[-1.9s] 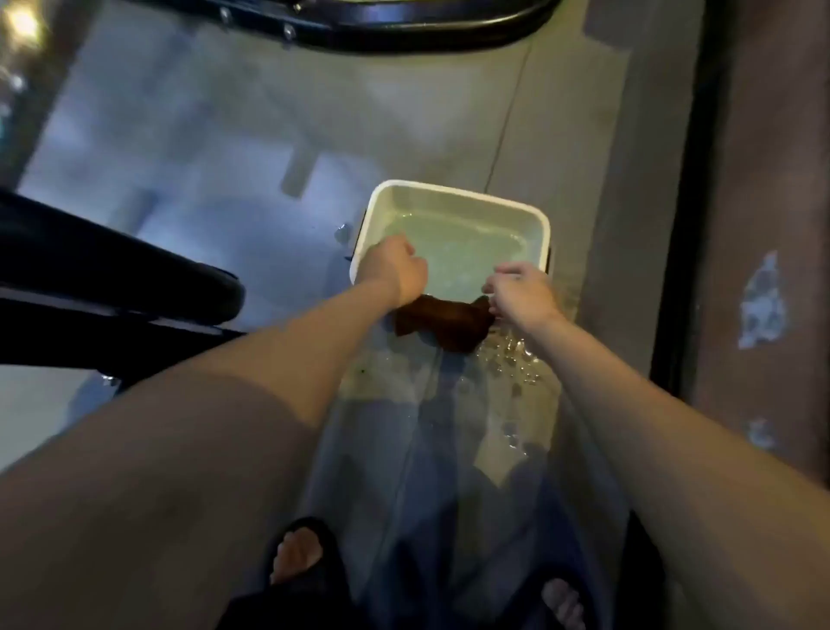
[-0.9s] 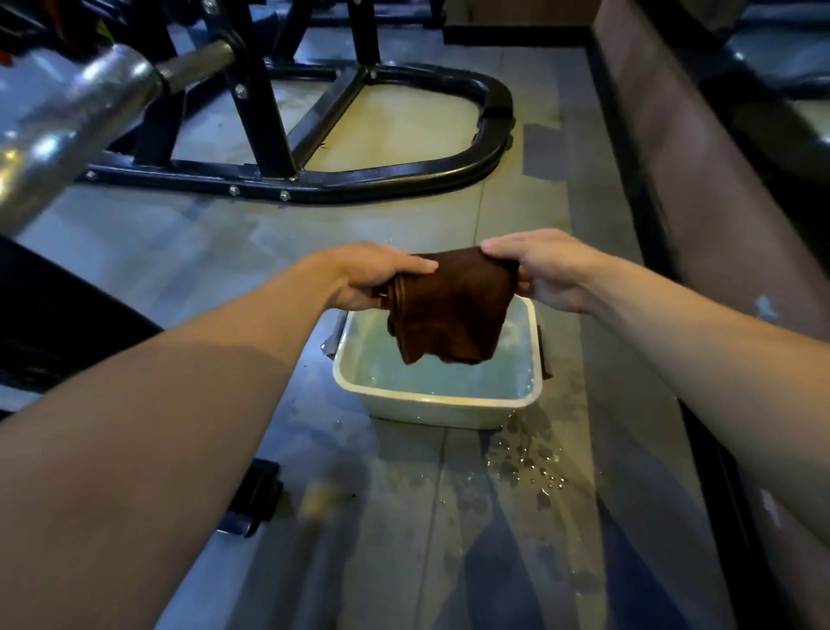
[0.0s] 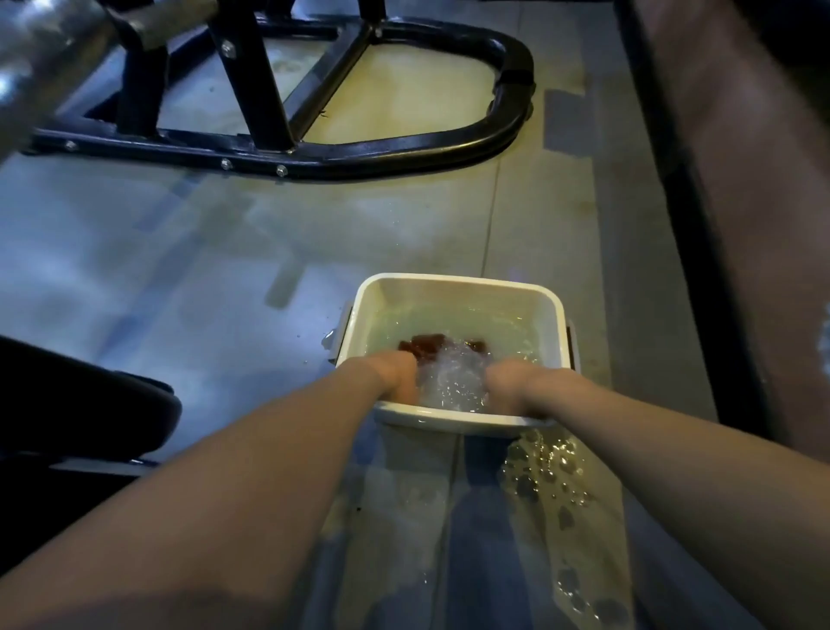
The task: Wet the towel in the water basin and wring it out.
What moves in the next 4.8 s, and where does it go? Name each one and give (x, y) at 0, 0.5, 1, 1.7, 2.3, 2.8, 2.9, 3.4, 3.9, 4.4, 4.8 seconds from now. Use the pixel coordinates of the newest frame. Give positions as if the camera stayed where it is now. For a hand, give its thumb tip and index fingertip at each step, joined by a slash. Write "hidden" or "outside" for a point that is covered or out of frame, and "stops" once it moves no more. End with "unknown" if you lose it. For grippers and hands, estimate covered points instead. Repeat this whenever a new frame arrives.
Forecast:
brown towel: (441, 353) (459, 332) (458, 345) (463, 341) (463, 365) (452, 357) (458, 366) (454, 339) (469, 314) (461, 310) (457, 329)
left hand: (414, 397)/(406, 397) (430, 303)/(422, 307) (422, 371)/(424, 365) (436, 312)/(432, 323) (427, 353)/(417, 349) (420, 399)/(420, 388) (420, 392)/(423, 382) (404, 309)/(417, 323) (470, 262)/(462, 281) (451, 291)/(466, 265) (432, 340)/(434, 314)
right hand: (491, 399)/(497, 402) (488, 294)/(510, 321) (495, 366)/(491, 363) (494, 320)/(504, 339) (495, 345)/(511, 344) (500, 383)/(497, 382) (498, 390)/(497, 393) (488, 295)/(489, 315) (496, 271)/(473, 273) (491, 324)/(487, 307) (469, 348)/(479, 325)

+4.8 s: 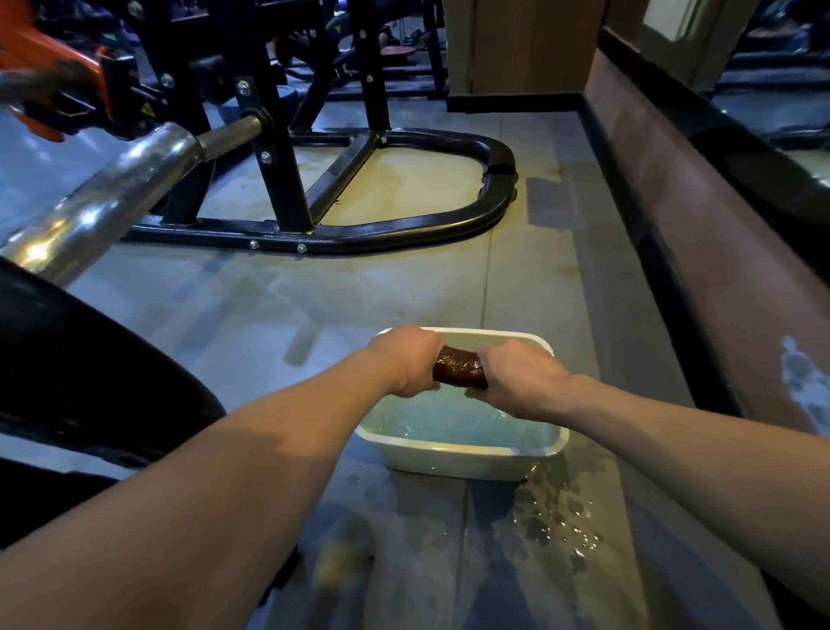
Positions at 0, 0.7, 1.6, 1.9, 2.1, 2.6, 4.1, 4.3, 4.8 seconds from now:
brown towel: (459, 368) (478, 372) (472, 365) (475, 360) (462, 360) (470, 359) (463, 370) (472, 371) (463, 340)
left hand: (439, 381)/(439, 360) (457, 378)/(464, 375) (459, 372)/(476, 336) (463, 370)/(459, 368) (473, 355)/(476, 371) (452, 377)/(448, 371) (449, 368)/(458, 352) (463, 376)/(471, 348) (474, 345)/(462, 364)
right hand: (472, 387)/(479, 368) (466, 404)/(473, 322) (461, 393)/(472, 389) (477, 387)/(475, 320) (476, 386)/(471, 323) (486, 369)/(495, 378) (464, 403)/(478, 404) (464, 404)/(480, 403) (496, 385)/(480, 306)

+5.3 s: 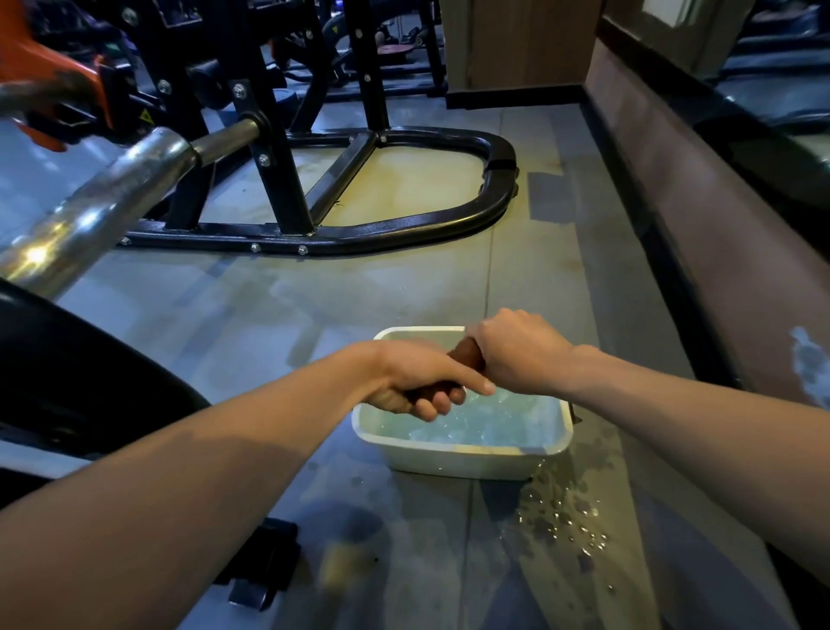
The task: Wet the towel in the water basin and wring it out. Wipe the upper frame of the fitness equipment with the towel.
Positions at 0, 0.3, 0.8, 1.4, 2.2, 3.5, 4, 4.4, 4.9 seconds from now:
brown towel: (464, 356) (471, 363) (479, 361) (476, 352) (473, 340) hidden hidden hidden hidden
left hand: (487, 396)/(473, 391) (451, 371)/(455, 365) (479, 370)/(472, 366) (505, 347)/(507, 369) (462, 343)/(463, 324) unknown
right hand: (469, 358)/(476, 355) (481, 381)/(486, 389) (480, 378)/(480, 345) (484, 343)/(476, 305) (471, 369)/(472, 372) unknown

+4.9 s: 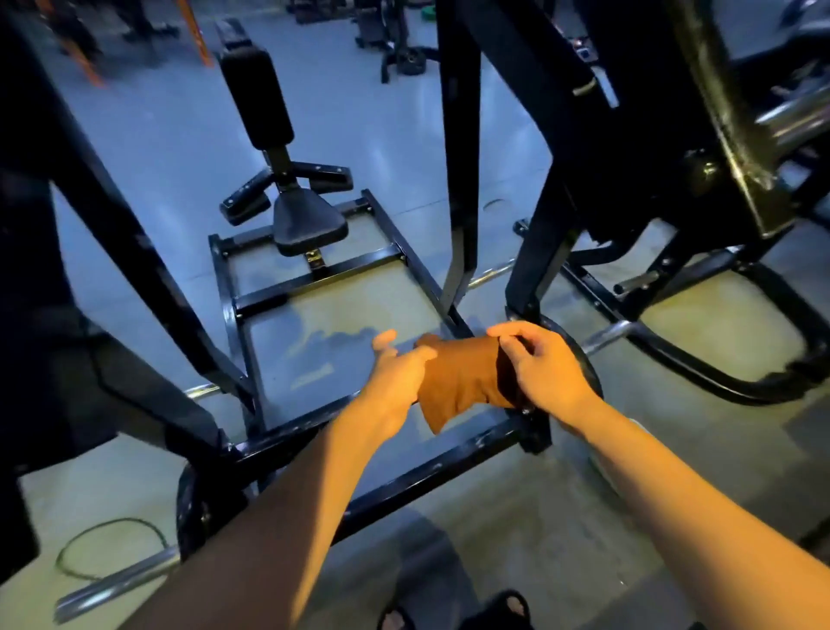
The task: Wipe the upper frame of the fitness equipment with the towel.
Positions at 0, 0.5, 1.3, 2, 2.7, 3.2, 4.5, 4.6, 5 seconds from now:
brown towel: (464, 377) (384, 338) (336, 355) (262, 342) (349, 395) (160, 416) outside outside outside
left hand: (436, 349)/(407, 334) (359, 338)/(352, 339) (284, 331)/(316, 328) (186, 304)/(276, 306) (341, 298)/(366, 313) outside outside outside outside
right hand: (502, 337)/(490, 326) (408, 324)/(417, 315) (315, 332)/(307, 302) (258, 352)/(240, 312) (362, 319)/(324, 300) (152, 352)/(152, 346) outside outside outside

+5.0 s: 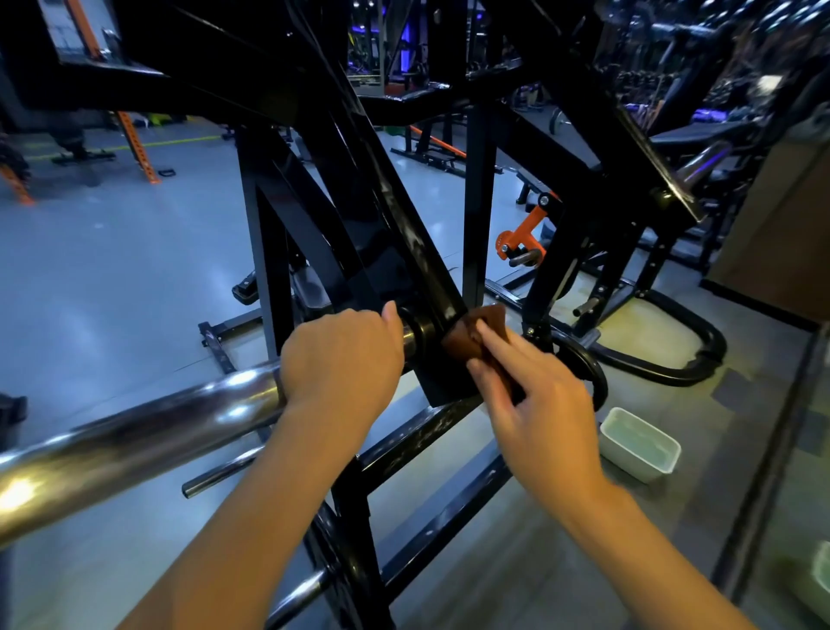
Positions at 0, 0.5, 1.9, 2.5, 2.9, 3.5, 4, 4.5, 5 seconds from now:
brown towel: (473, 335) (484, 349) (456, 276) (448, 290) (442, 281) (452, 263) (431, 238) (424, 246) (437, 246)
right hand: (479, 369)/(484, 322) (489, 382)/(493, 334) (458, 298)/(456, 270) (457, 317)/(453, 282) (451, 309)/(447, 272) (458, 281)/(456, 252) (430, 259)/(424, 231) (425, 272)/(420, 242) (441, 267)/(436, 235)

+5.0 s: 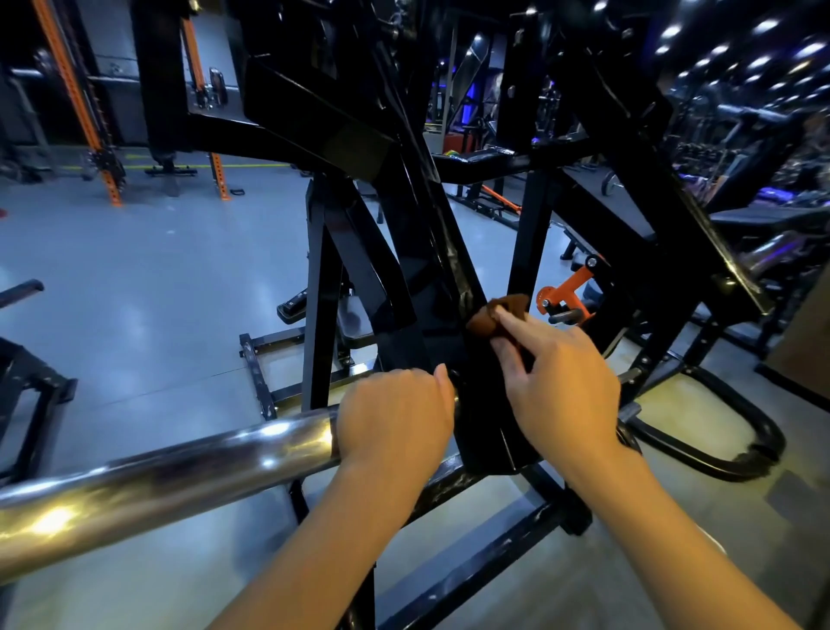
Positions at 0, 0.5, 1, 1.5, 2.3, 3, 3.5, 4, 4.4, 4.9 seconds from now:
brown towel: (497, 316) (490, 283) (473, 258) (462, 278) (466, 270) (456, 257) (476, 269) (484, 263) (488, 277) (489, 287)
left hand: (446, 357)/(412, 409) (444, 358)/(414, 398) (449, 356)/(419, 399) (448, 354)/(415, 388) stops
right hand: (498, 337)/(497, 304) (493, 300)/(489, 281) (472, 275)/(468, 259) (465, 303)/(463, 277) (469, 286)/(466, 267) (460, 280)/(457, 255) (482, 290)/(480, 267) (487, 278)/(486, 256) (494, 296)/(489, 273) (495, 310)/(487, 282)

